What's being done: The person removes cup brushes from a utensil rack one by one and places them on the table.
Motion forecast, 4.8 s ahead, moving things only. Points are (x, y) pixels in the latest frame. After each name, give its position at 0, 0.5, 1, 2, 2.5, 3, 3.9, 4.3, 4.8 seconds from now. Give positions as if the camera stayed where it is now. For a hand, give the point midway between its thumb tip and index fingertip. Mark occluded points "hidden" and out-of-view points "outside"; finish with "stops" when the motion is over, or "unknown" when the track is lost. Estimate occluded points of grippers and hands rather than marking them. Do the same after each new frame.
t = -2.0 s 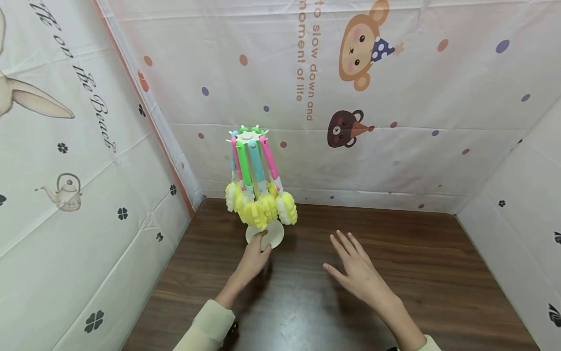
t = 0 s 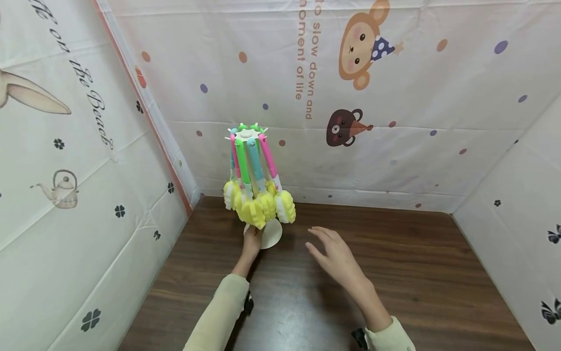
right hand: (310, 239) (306, 233) (299, 224) (291, 202) (290, 195) (285, 185) (275, 175) stops

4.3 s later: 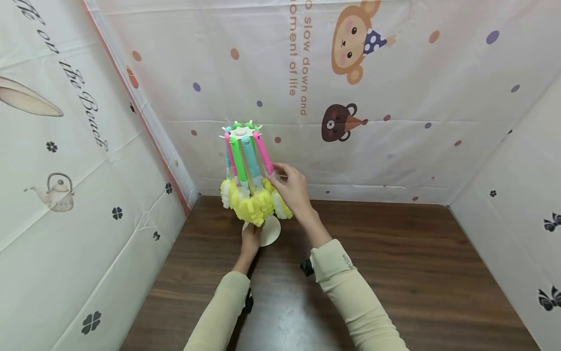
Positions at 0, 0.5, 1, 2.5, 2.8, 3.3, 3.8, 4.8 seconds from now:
pink-handled sponge cup brush: (273, 177) (274, 177) (275, 177) (289, 179) (296, 188) (308, 202) (315, 213) (325, 216)
right hand: (271, 171) (268, 169) (270, 168) (287, 171) (295, 179) (307, 191) (314, 200) (325, 202)

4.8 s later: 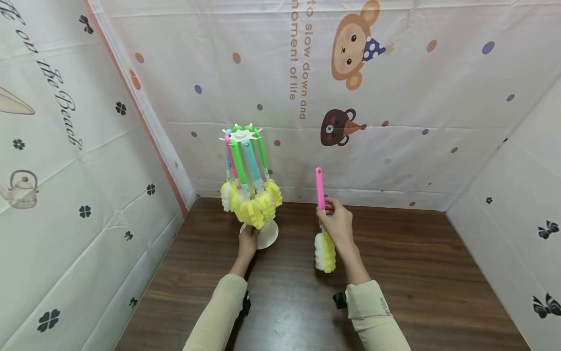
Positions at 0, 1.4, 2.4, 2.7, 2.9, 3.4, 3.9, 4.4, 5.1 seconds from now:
pink-handled sponge cup brush: (323, 219) (326, 220) (330, 240) (329, 245) (329, 247) stops
right hand: (323, 206) (325, 202) (328, 226) (328, 229) (327, 232) (328, 236) (327, 230) (299, 189) (259, 169)

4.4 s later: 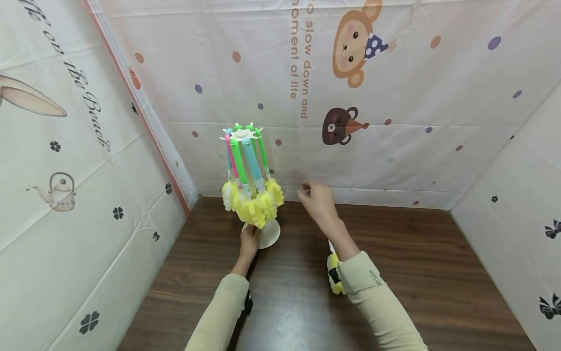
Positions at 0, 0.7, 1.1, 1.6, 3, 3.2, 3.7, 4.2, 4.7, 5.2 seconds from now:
blue-handled sponge cup brush: (259, 181) (259, 181) (258, 181) (259, 180) (263, 177) (264, 177) (267, 176) (273, 180) (280, 182) (293, 184)
right hand: (300, 188) (260, 168) (251, 167) (252, 165) (254, 162) (257, 162) (260, 161) (267, 166) (275, 166) (289, 169)

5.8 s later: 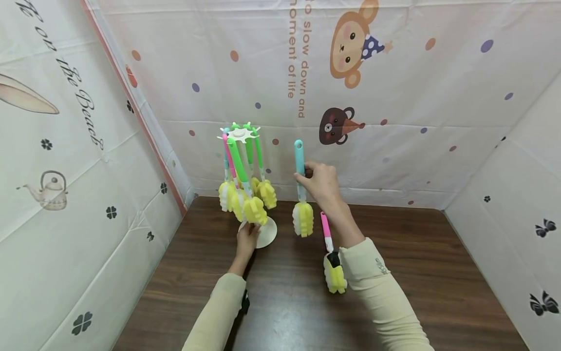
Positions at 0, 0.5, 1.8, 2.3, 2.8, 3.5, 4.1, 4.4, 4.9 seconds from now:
blue-handled sponge cup brush: (302, 188) (308, 197) (311, 231) (312, 233) (311, 239) (312, 249) stops
right hand: (298, 173) (305, 180) (310, 213) (312, 215) (311, 221) (313, 230) (315, 232) stops

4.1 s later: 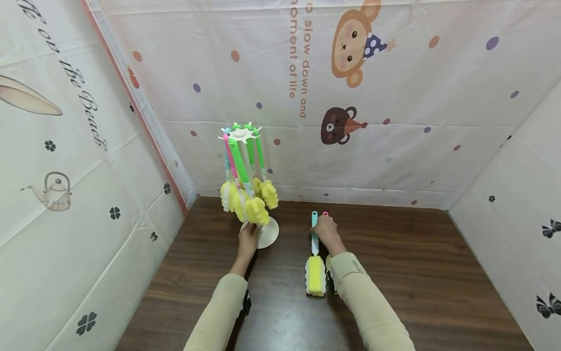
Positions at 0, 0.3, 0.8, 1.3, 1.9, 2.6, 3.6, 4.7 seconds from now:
right hand: (317, 233) (316, 233) (315, 235) (316, 234) (310, 214) (282, 191) (263, 159) (259, 153)

